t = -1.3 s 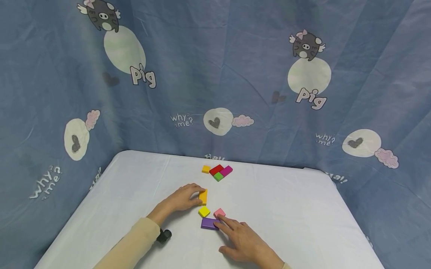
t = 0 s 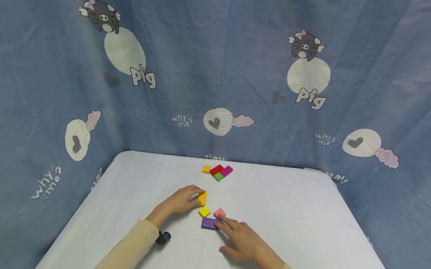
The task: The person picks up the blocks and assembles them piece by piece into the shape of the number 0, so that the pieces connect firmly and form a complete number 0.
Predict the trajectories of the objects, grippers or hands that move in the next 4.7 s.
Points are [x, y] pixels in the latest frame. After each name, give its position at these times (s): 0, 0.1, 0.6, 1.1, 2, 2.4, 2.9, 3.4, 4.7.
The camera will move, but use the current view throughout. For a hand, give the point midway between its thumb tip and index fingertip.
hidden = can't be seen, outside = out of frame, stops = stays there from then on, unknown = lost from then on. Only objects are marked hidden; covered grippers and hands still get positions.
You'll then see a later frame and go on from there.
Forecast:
left hand: [197, 198] [197, 197] [197, 196] [198, 197] [197, 223] [198, 225] [200, 229] stops
right hand: [210, 234] [209, 233] [209, 234] [210, 234] [210, 233] [210, 233] [210, 233] [210, 231] [229, 194]

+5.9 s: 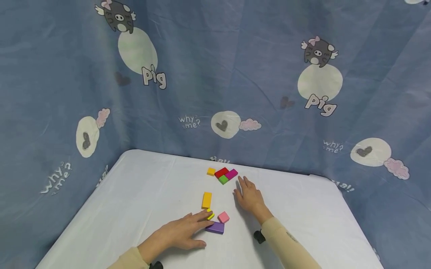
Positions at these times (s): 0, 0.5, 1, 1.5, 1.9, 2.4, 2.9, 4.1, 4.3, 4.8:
magenta rectangular block: [232, 174] [232, 174] [231, 174] [232, 174] [233, 175] [234, 176] [234, 178] [236, 183] stops

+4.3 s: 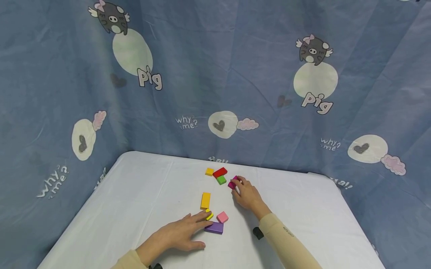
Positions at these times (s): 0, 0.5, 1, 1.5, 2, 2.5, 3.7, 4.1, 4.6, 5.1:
magenta rectangular block: [234, 182] [235, 184] [235, 185] [234, 185] [234, 187] [233, 187] [233, 190] [232, 192] [232, 192] [231, 195]

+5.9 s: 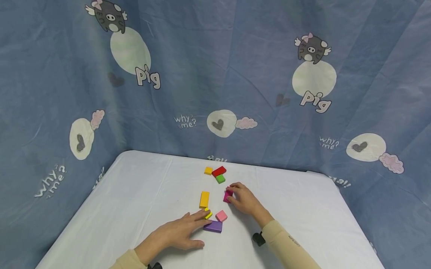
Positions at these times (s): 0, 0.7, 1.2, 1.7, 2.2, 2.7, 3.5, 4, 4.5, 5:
right hand: [220, 192] [223, 189] [221, 192] [220, 194] [219, 194] [218, 195] [219, 196] [219, 197] [215, 207] [214, 223]

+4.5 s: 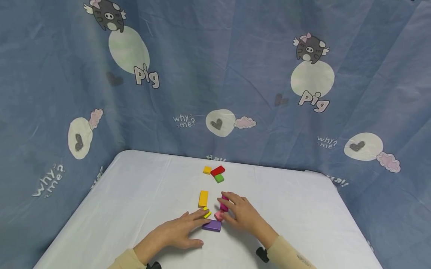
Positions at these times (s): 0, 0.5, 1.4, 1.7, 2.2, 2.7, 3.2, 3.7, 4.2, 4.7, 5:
right hand: [213, 206] [213, 223] unknown

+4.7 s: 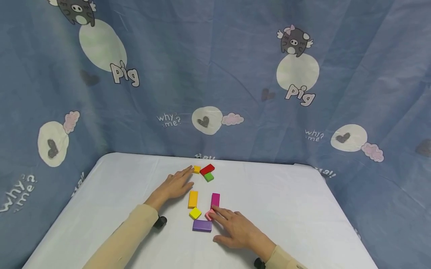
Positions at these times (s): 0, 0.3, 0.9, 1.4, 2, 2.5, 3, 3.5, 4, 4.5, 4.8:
small orange-yellow square block: [197, 170] [196, 169] [196, 170] [194, 169] [194, 172] [193, 173] [194, 176] [194, 176] stops

